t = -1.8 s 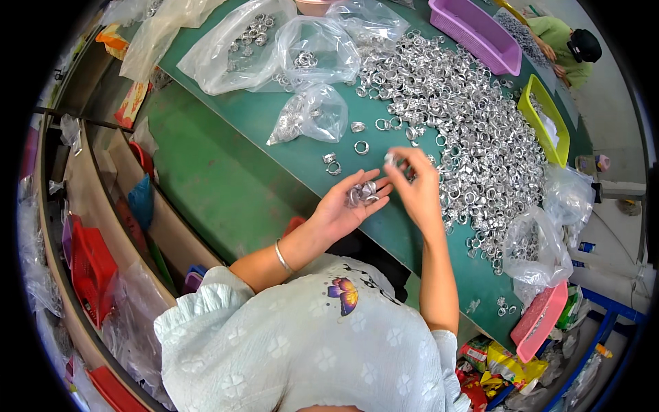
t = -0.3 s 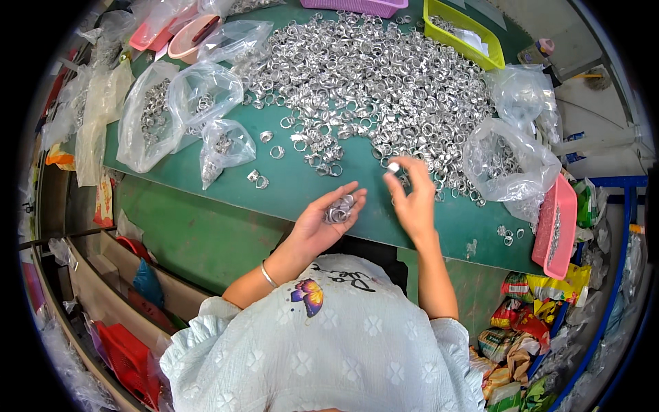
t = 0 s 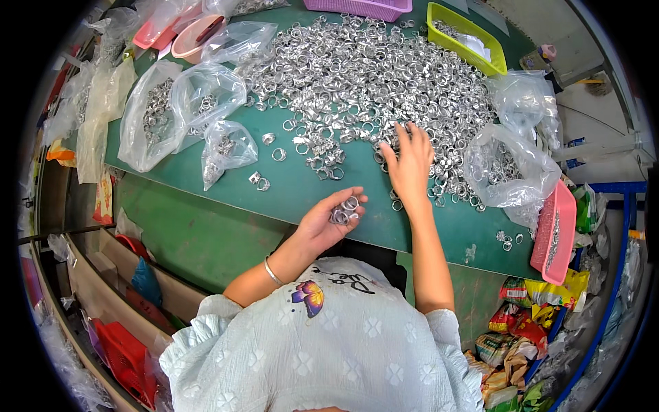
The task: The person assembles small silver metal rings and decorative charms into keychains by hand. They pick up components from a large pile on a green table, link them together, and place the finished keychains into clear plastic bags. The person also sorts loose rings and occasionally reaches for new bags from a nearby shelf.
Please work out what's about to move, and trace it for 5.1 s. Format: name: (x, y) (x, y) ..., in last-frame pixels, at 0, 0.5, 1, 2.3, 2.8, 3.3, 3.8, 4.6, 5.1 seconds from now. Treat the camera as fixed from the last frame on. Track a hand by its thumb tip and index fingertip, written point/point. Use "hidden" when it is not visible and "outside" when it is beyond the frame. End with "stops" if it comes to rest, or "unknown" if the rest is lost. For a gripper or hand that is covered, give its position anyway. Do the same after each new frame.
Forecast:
handful of silver rings: (345, 211) (328, 214) (334, 219) (331, 217) (328, 219) (334, 223) (337, 221) (333, 212) (328, 213)
left hand: (340, 189)/(357, 190) (321, 192)/(338, 189) (332, 198)/(345, 193) (332, 198)/(341, 193) (330, 202)/(339, 196) (338, 206)/(345, 202) (340, 205)/(345, 199) (334, 199)/(342, 191) (332, 198)/(340, 194)
right hand: (380, 149)/(394, 131) (375, 199)/(376, 182) (376, 143)/(379, 140) (364, 174)/(366, 159) (381, 179)/(374, 171) (372, 141)/(369, 136) (353, 146)/(353, 129) (434, 102)/(436, 90) (361, 177)/(361, 160)

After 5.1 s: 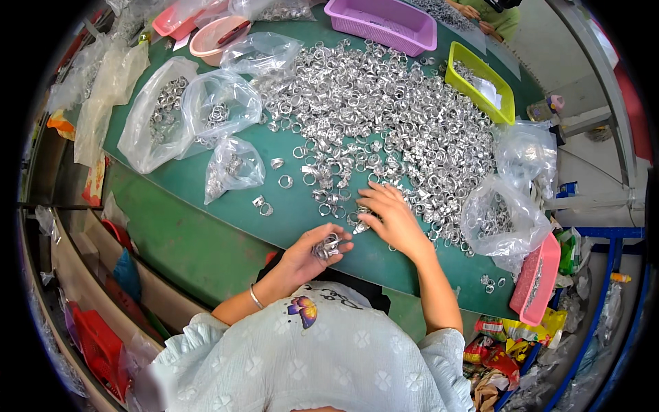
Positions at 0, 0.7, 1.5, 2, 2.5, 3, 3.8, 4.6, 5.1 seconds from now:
handful of silver rings: (326, 246) (328, 250) (327, 211) (330, 215) (339, 242) (344, 242) (345, 249) (336, 266) (339, 267)
wide silver ring: hidden hidden (371, 186) (359, 210) (354, 222) (375, 221) hidden hidden hidden
left hand: (333, 232)/(340, 229) (333, 235)/(341, 231) (349, 213)/(347, 200) (352, 214)/(354, 208) (346, 223)/(356, 224) (356, 225)/(365, 223) (344, 227)/(358, 231) (341, 246)/(341, 254) (346, 252)/(358, 245)
right hand: (362, 213)/(363, 197) (386, 178)/(386, 171) (371, 188)/(373, 178) (362, 212)/(356, 200) (360, 228)/(353, 211) (389, 224)/(389, 208) (378, 222)/(400, 197) (420, 208)/(427, 202) (436, 211)/(436, 206)

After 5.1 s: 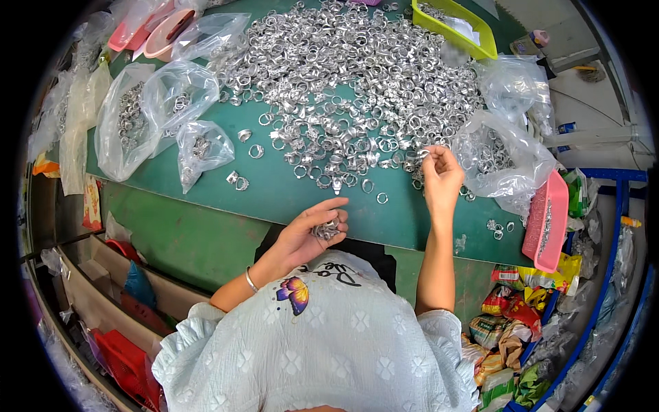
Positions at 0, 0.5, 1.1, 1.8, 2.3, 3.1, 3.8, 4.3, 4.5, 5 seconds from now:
handful of silver rings: (326, 230) (326, 226) (389, 175) (400, 165) (413, 170) (399, 168) (395, 168) (389, 160) (390, 160) (396, 158)
small silver ring: (424, 153) (534, 98) hidden hidden hidden hidden hidden hidden hidden hidden
left hand: (331, 212)/(344, 203) (332, 209)/(339, 206) (397, 177)/(399, 146) (371, 141)/(366, 97) unknown
right hand: (424, 155)/(424, 150) (535, 101)/(537, 94) (411, 158)/(395, 136) (415, 152)/(414, 138) (427, 158)/(425, 144) (408, 155)/(402, 144) (404, 155)/(397, 145) (398, 147)/(390, 137) (399, 144)/(391, 134) (406, 142)/(398, 131)

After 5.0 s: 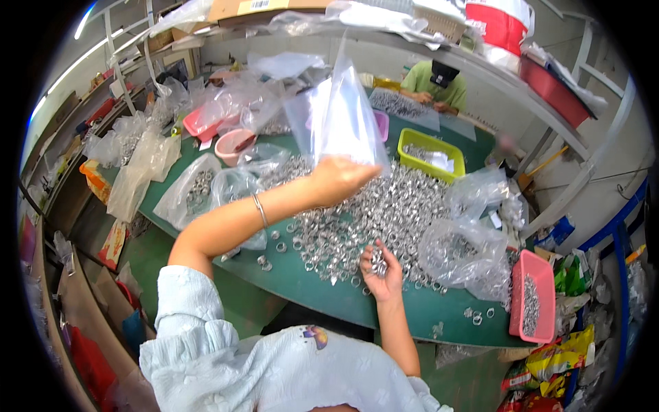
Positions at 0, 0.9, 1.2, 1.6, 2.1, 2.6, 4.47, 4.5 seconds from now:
handful of silver rings: (378, 262) (384, 291) (377, 292) (376, 291) (375, 298) (385, 301) (360, 307) (359, 306)
clear plastic bag: (338, 118) (340, 235) (355, 246) (356, 247) (354, 254) (363, 257) stops
left hand: (367, 176)/(373, 170) (337, 256)/(341, 254) (356, 254)/(340, 251) (356, 281)/(355, 275) (364, 288)/(364, 282) (347, 257)/(354, 246) (362, 287)/(364, 285) (362, 290)/(365, 287)
right hand: (384, 249)/(379, 242) (386, 271)/(380, 273) (383, 272)/(374, 271) (377, 272)/(372, 269) (371, 286)/(366, 279) (384, 283)/(381, 282) (360, 290)/(356, 276) (360, 288)/(356, 274)

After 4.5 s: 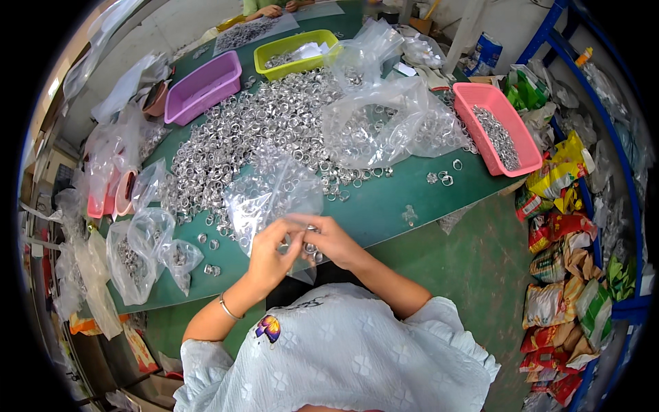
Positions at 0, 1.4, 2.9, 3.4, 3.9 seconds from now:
clear plastic bag: (274, 201) (270, 184) (293, 60) (291, 71) (281, 70)
left hand: (297, 233)/(297, 230) (234, 201)/(229, 195) (268, 59)/(256, 56) (269, 64)/(264, 71) (260, 69)/(242, 66)
right hand: (297, 231)/(287, 218) (298, 159)/(289, 156) (305, 51)/(304, 49) (313, 66)/(322, 56) (315, 82)/(318, 59)

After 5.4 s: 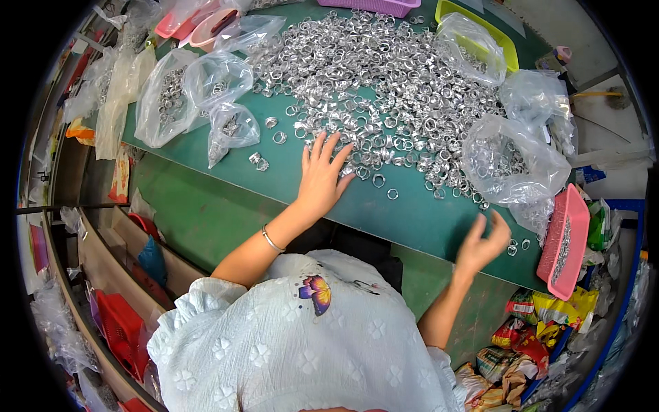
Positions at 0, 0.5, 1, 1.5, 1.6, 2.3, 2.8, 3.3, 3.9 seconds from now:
ornate silver ring: hidden (408, 172) (389, 196) hidden hidden hidden hidden hidden (352, 193)
left hand: (348, 176)/(350, 147) (330, 158)/(334, 141) (314, 249)/(319, 245) (261, 252)/(267, 247) (251, 254)/(255, 250) (257, 268)/(254, 273) (254, 286)/(254, 291) (265, 232)/(270, 229) (354, 207)/(359, 185)
right hand: (479, 217)/(490, 211) (407, 180)/(409, 176) (395, 196)/(389, 196) (396, 285)/(403, 272) (389, 306)/(407, 290) (390, 313)/(400, 325) (393, 311)/(403, 313) (395, 230)/(395, 230) (374, 185)/(373, 182)

